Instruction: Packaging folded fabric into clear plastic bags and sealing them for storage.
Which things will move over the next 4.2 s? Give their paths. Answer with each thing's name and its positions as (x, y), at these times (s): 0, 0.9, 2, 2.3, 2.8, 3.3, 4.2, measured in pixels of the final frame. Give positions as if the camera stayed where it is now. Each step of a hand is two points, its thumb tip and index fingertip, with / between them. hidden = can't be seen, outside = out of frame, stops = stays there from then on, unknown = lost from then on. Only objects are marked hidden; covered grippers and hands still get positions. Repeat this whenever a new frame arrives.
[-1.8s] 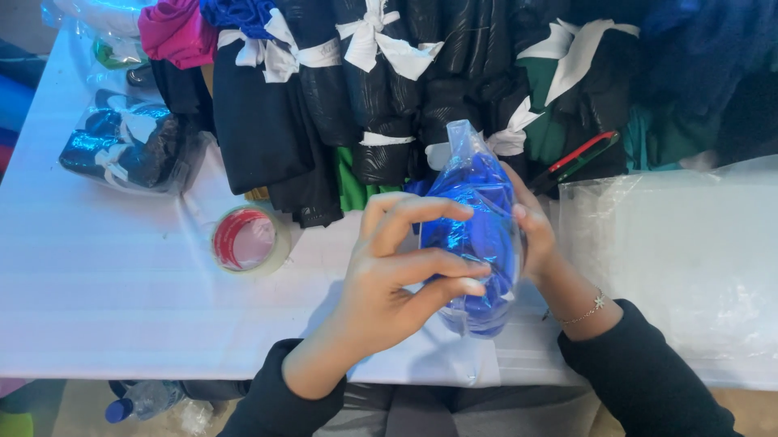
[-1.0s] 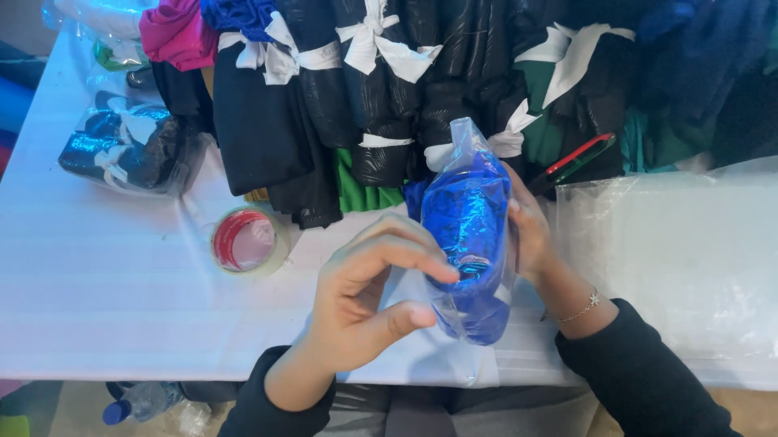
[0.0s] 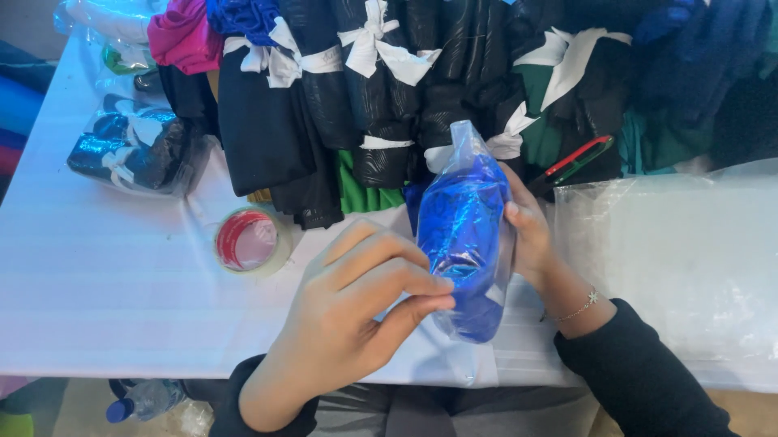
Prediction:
left hand: (455, 295)/(445, 290) (435, 284)/(439, 286) (473, 324)/(483, 306) (457, 312)/(481, 292) (462, 283)/(493, 271) (483, 299)/(490, 298) (497, 288)/(481, 282)
right hand: (503, 209)/(477, 162) (499, 229)/(475, 182) (500, 208)/(474, 160) (496, 202)/(471, 161) (501, 192)/(477, 158) (502, 206)/(479, 160) (496, 287)/(526, 292)

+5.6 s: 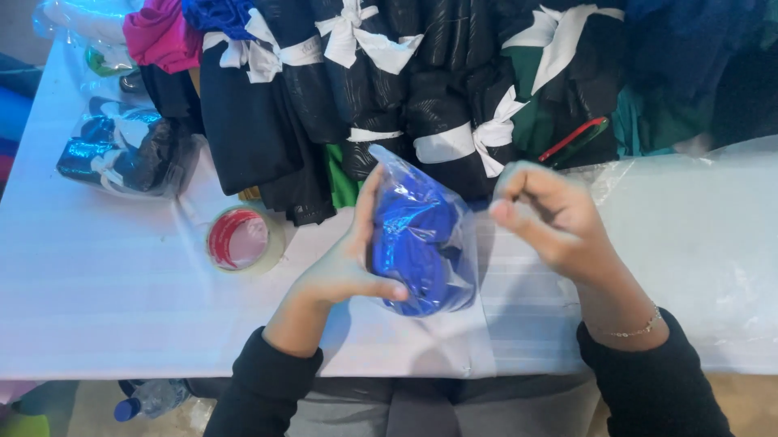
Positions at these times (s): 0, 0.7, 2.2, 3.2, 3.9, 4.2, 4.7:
clear plastic bag of blue fabric bundles: (421, 240) (411, 246) (455, 242) (383, 233) (444, 284) (432, 321) (467, 259)
left hand: (407, 297)/(380, 168) (376, 293)/(403, 195) (459, 339)/(438, 208) (376, 313)/(374, 171) (411, 361)/(441, 196) (410, 390)/(441, 238) (464, 329)/(473, 165)
right hand: (493, 215)/(504, 221) (501, 209)/(490, 164) (499, 210)/(458, 173) (510, 210)/(453, 180) (502, 174)/(471, 201) (462, 198)/(439, 231) (498, 168)/(489, 203)

